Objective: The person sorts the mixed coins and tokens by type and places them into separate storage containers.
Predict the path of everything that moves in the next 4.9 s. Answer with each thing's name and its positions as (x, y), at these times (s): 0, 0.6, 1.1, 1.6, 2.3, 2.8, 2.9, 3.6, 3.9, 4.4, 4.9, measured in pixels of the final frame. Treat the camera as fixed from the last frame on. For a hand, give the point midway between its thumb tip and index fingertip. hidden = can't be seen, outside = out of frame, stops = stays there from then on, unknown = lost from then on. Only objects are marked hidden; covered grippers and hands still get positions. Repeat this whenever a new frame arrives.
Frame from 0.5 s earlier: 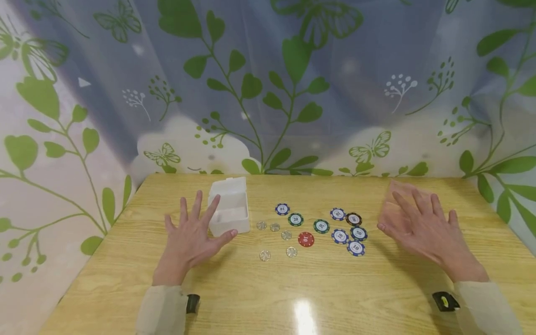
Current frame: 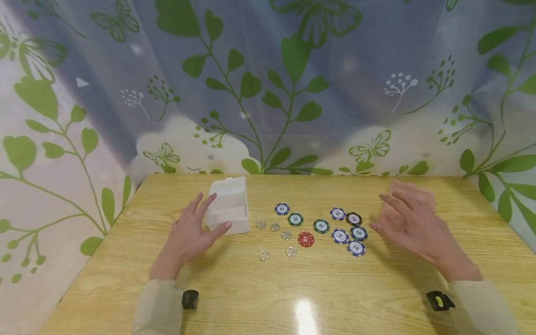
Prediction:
right hand: (371, 208) (349, 214) (327, 223) (310, 233) (290, 240) (285, 241) (284, 241) (286, 245) (288, 247) stops

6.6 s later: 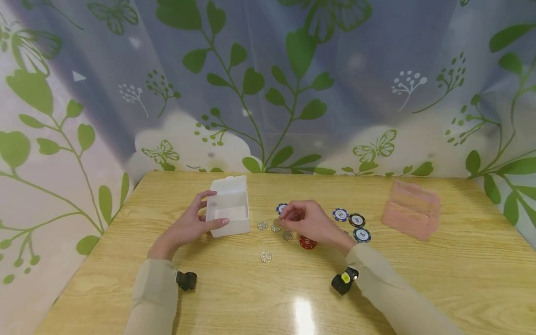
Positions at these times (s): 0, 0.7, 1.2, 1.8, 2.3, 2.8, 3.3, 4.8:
silver coin: (277, 222) (265, 209) (255, 204) (246, 203) (236, 218) stops
right hand: (279, 220) (265, 207) (256, 199) (248, 200) (247, 200) (249, 202) (260, 204) (280, 227)

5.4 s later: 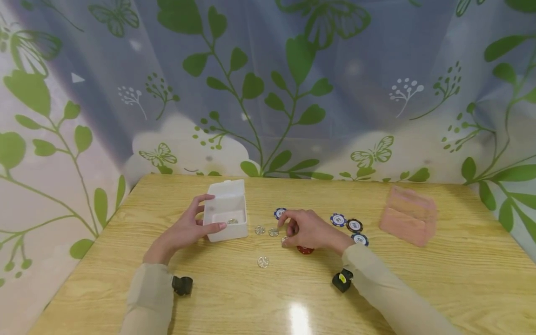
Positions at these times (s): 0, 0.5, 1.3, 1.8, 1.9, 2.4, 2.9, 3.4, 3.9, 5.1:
silver coin: (285, 241) (285, 241) (285, 240) (284, 239) (284, 238) (284, 235) (282, 225) (275, 219) (267, 213) (245, 208)
right hand: (280, 234) (280, 235) (284, 238) (284, 238) (284, 238) (286, 231) (282, 222) (275, 216) (269, 211) (250, 205)

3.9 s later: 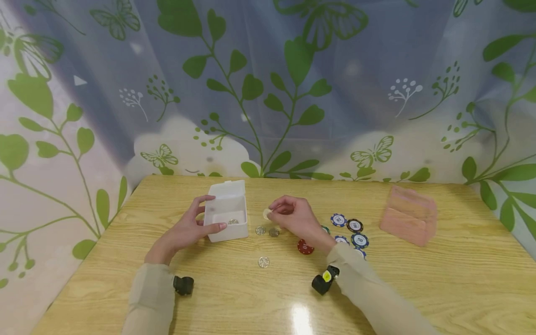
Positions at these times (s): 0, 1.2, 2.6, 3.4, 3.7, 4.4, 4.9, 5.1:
silver coin: (267, 213) (245, 208) (239, 209) (239, 221) hidden hidden hidden hidden
right hand: (269, 211) (250, 206) (244, 206) (244, 206) (244, 207) (247, 207) (250, 207) (254, 207)

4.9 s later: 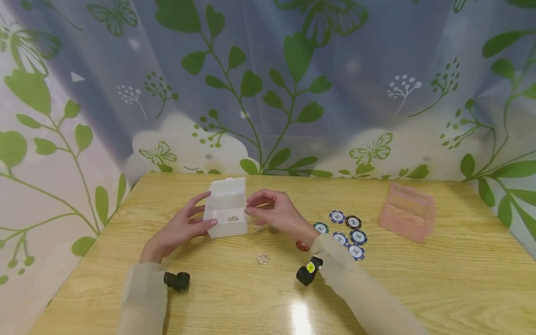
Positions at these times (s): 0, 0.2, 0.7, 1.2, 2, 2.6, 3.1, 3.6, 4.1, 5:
silver coin: (272, 230) (272, 230) (272, 230) (272, 230) (272, 230) (273, 228) (273, 227) (272, 227) (276, 226) (275, 219)
right hand: (249, 205) (253, 204) (265, 209) (268, 222) (269, 227) (270, 227) (270, 225) (271, 227) (275, 227) (275, 216)

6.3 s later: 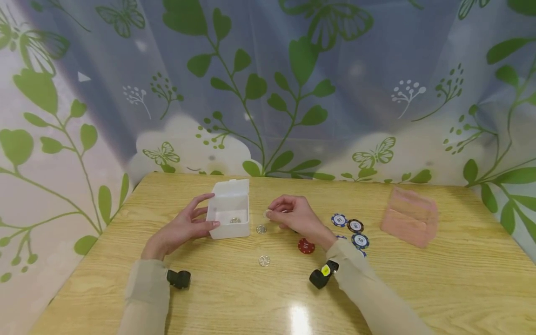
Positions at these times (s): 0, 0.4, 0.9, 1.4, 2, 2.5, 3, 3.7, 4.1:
silver coin: (268, 213) (261, 212) (254, 210) (250, 209) (246, 207) (245, 211) (240, 221) hidden hidden
right hand: (268, 210) (263, 208) (255, 207) (251, 206) (248, 204) (247, 204) (247, 203) (251, 204) (259, 207)

